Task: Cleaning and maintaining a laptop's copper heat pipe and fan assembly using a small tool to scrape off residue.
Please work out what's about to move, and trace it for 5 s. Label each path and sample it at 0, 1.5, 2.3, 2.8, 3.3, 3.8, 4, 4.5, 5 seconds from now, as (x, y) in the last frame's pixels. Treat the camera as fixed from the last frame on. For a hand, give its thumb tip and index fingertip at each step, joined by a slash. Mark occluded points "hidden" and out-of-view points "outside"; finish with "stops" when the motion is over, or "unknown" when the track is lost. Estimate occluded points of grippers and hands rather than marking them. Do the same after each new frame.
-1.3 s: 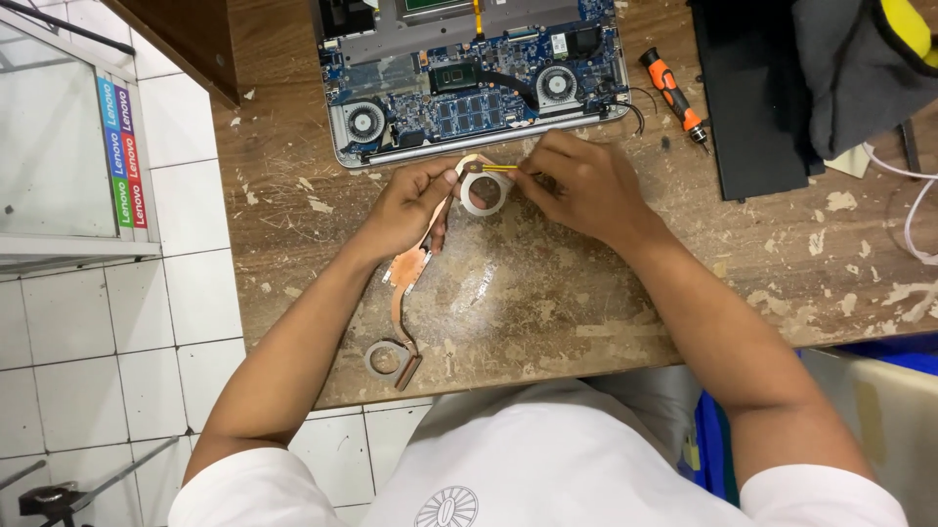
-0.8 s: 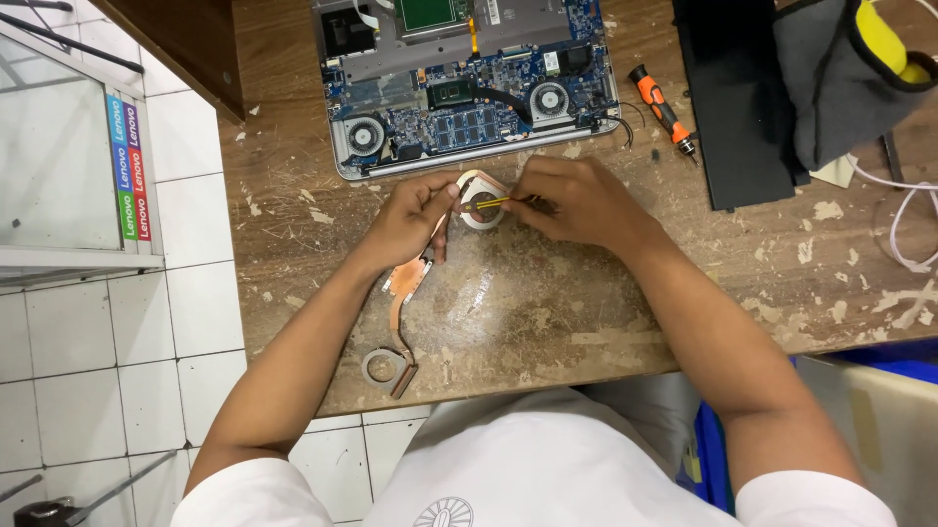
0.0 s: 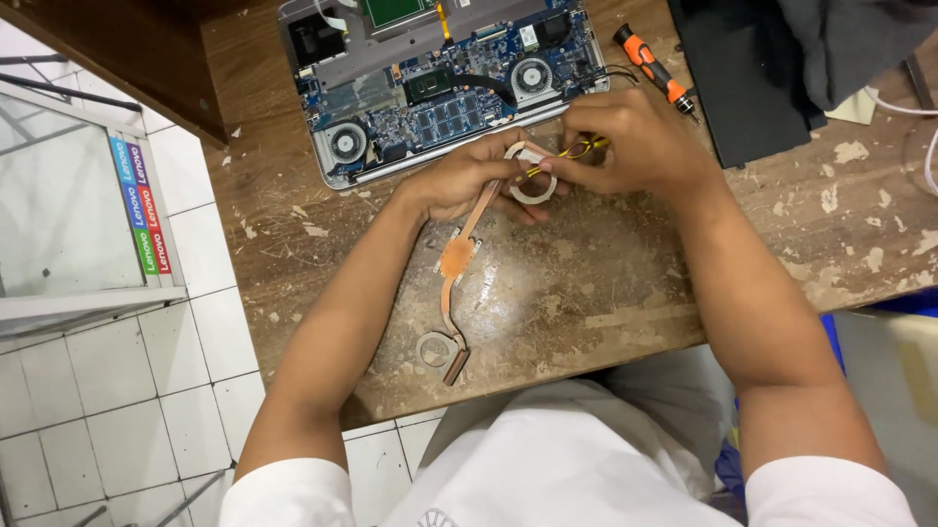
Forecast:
small yellow and black scraper tool: (564, 155) (573, 148) (574, 141) (578, 148) (575, 152) (580, 137) (579, 151) (573, 146) (573, 146)
left hand: (529, 170)/(552, 153) (504, 188)/(555, 141) (513, 186)/(561, 141) (521, 177)/(561, 145) stops
right hand: (543, 161)/(580, 155) (553, 158)/(573, 152) (549, 142)/(595, 146) (554, 151)/(589, 154) (541, 160)/(568, 159) (541, 135)/(598, 133) (545, 156)/(595, 150) (538, 148)/(585, 143) (537, 150)/(587, 143)

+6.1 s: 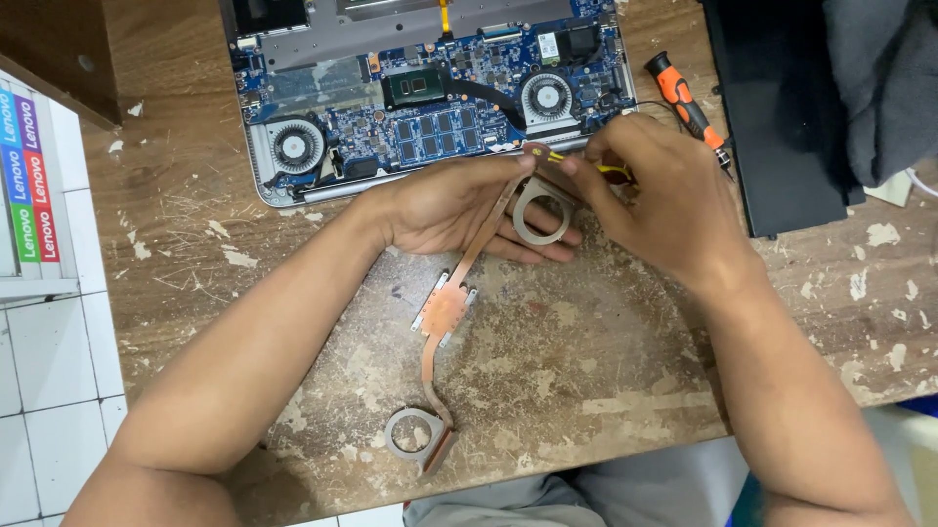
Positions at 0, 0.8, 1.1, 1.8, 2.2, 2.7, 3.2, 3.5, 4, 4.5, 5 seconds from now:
small yellow and black scraper tool: (599, 168) (570, 188) (564, 195) (555, 203) (546, 226) (556, 200) (535, 227) (527, 241) (544, 217) (517, 256) (539, 224)
left hand: (532, 155)/(575, 189) (471, 80)/(576, 192) (461, 78)/(574, 193) (471, 83)/(576, 197) (481, 86)/(568, 204) (490, 92)/(576, 204) stops
right hand: (570, 164)/(596, 169) (571, 189)/(598, 205) (566, 199)/(591, 209) (556, 202)/(592, 227) (543, 229)/(563, 241) (558, 206)/(584, 225) (539, 232)/(561, 251) (535, 246)/(561, 261) (546, 220)/(567, 242) (524, 261)/(560, 277) (540, 230)/(560, 247)

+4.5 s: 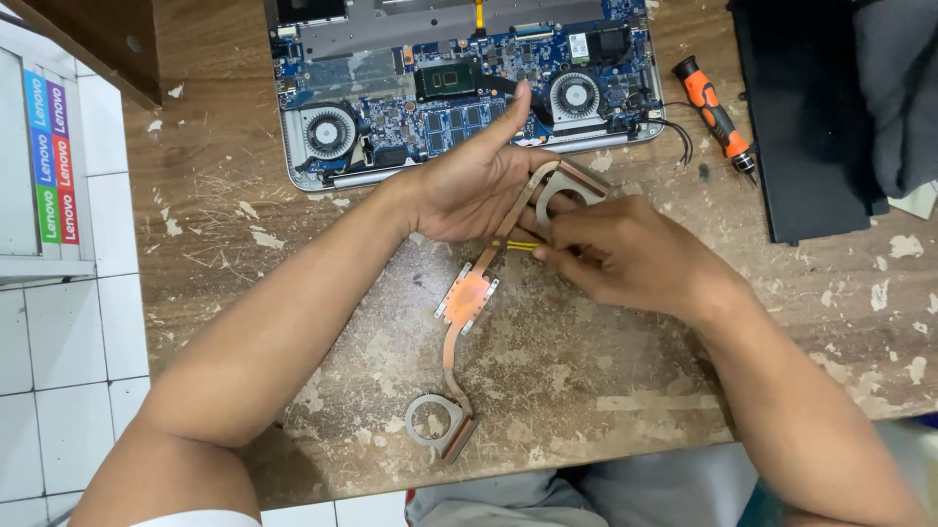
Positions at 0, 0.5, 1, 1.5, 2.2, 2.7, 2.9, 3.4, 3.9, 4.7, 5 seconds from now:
copper heat pipe assembly: (466, 297) (465, 296) (466, 298) (465, 297) (464, 297) (459, 301) (467, 296) (495, 248) stops
small yellow and black scraper tool: (539, 249) (562, 218) (543, 242) (539, 250) (534, 251) (597, 180) (613, 180) (661, 141) (623, 177) (606, 206) (598, 208)
left hand: (520, 86)/(601, 190) (519, 85)/(600, 187) (523, 87)/(604, 186) (519, 89)/(584, 166) (519, 87)/(598, 191) (523, 93)/(600, 206) (533, 105)/(600, 209) (544, 121)/(600, 197) (538, 111)/(603, 197) stops
right hand: (546, 253)/(581, 271) (563, 223)/(582, 241) (544, 249)/(575, 269) (543, 251)/(574, 274) (539, 253)/(574, 277) (560, 209)/(576, 159) (580, 198)/(582, 164) (622, 180)/(663, 152) (626, 191)/(640, 185) (614, 216)/(626, 231) (602, 220)/(601, 216)

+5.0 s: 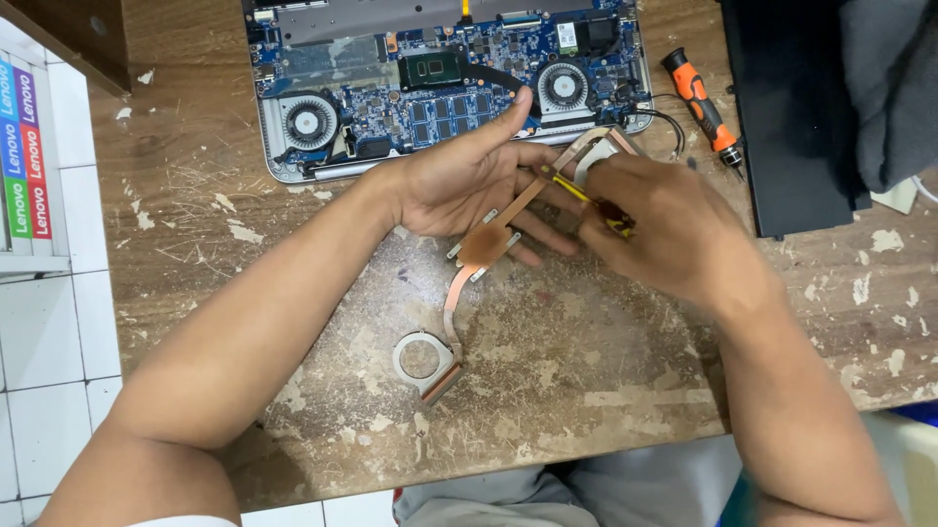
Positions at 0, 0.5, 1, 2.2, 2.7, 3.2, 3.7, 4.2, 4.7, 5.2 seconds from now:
copper heat pipe assembly: (484, 244) (483, 246) (482, 246) (479, 244) (481, 242) (477, 247) (478, 245) (480, 245) (477, 254) (481, 273)
small yellow and black scraper tool: (589, 202) (584, 207) (557, 235) (541, 244) (539, 236) (529, 248) (509, 260) (501, 268) (529, 249) (542, 252)
left hand: (525, 95)/(594, 188) (528, 98)/(589, 193) (531, 99)/(590, 192) (527, 95)/(595, 190) (522, 92)/(589, 187) (519, 94)/(589, 179) (520, 98)/(596, 185) (513, 101)/(587, 173) (529, 112)/(574, 196) (542, 151)/(567, 239)
right hand: (592, 214)/(591, 210) (585, 221)/(598, 222) (558, 240)/(564, 251) (541, 259)/(547, 253) (532, 246)/(540, 244) (527, 254)/(537, 263) (519, 274)/(523, 272) (508, 276)/(513, 276) (532, 251)/(529, 251) (539, 253)/(536, 249)

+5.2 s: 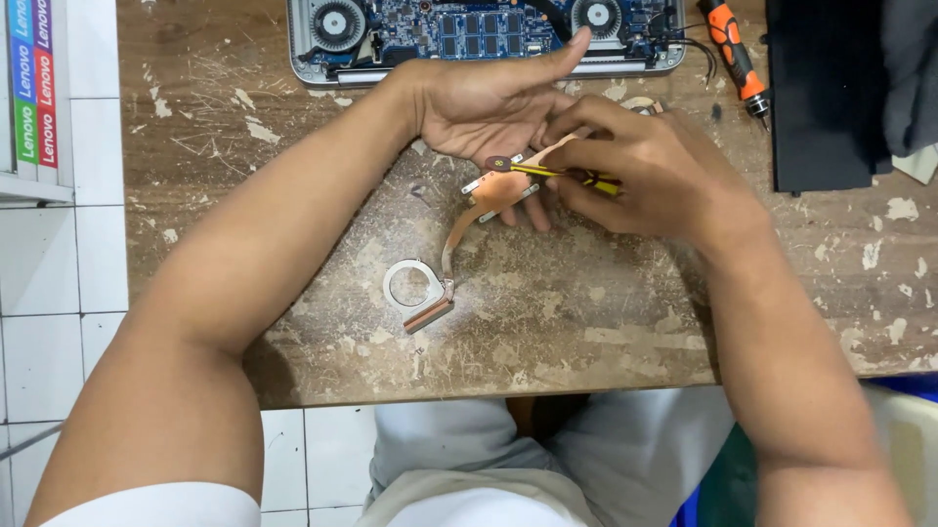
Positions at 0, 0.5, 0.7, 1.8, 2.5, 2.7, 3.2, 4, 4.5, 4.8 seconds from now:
copper heat pipe assembly: (500, 187) (496, 168) (518, 154) (514, 176) stops
small yellow and black scraper tool: (563, 174) (575, 162) (586, 159) (597, 155) (584, 153) (599, 152) (590, 149) (553, 163) (539, 180) (543, 173)
left hand: (579, 44)/(590, 157) (569, 151)/(587, 158) (545, 211)/(584, 135) (525, 201)/(528, 168) (527, 207)/(535, 168) (525, 205)/(534, 171) (518, 196)/(531, 166) (490, 192)/(560, 103) (483, 167)/(556, 95) (478, 171)/(556, 104)
right hand: (559, 175)/(556, 170) (586, 167)/(572, 157) (582, 165)/(575, 157) (596, 157)/(571, 149) (582, 164)/(577, 158) (596, 161)/(595, 155) (586, 167)/(584, 162) (547, 174)/(545, 171) (545, 186)/(547, 185) (545, 181)/(549, 179)

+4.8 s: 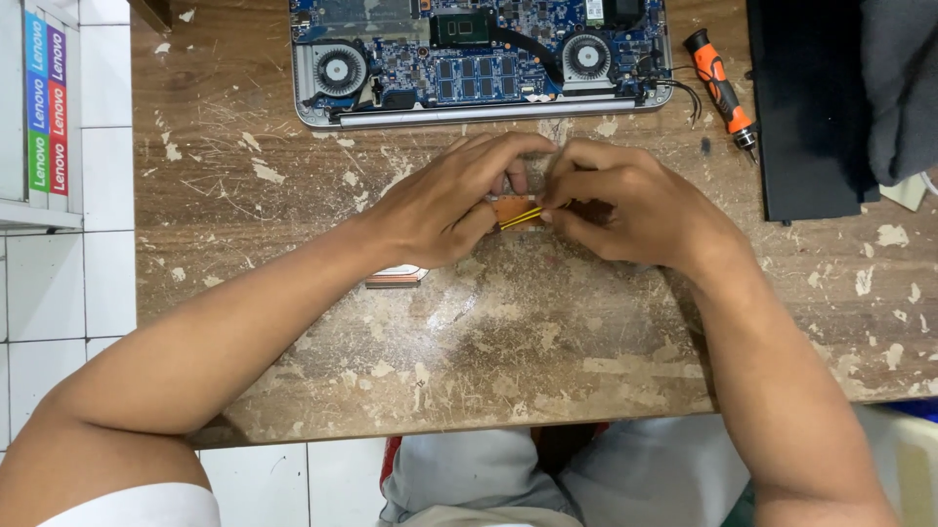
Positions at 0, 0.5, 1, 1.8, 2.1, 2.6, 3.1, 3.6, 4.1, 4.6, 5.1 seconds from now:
small yellow and black scraper tool: (542, 211) (555, 189) (544, 190) (547, 187) (550, 187) (550, 182) (558, 183) stops
left hand: (479, 210)/(553, 147) (476, 203)/(547, 141) (478, 204)/(549, 140) (480, 202)/(553, 146) (483, 203)/(555, 148) (501, 226)/(553, 164) (515, 227)/(545, 175) stops
right hand: (545, 219)/(549, 217) (556, 195)/(562, 195) (541, 200)/(550, 198) (543, 197)/(552, 195) (546, 194)/(557, 195) (545, 192)/(558, 190) (554, 190)/(565, 189) stops

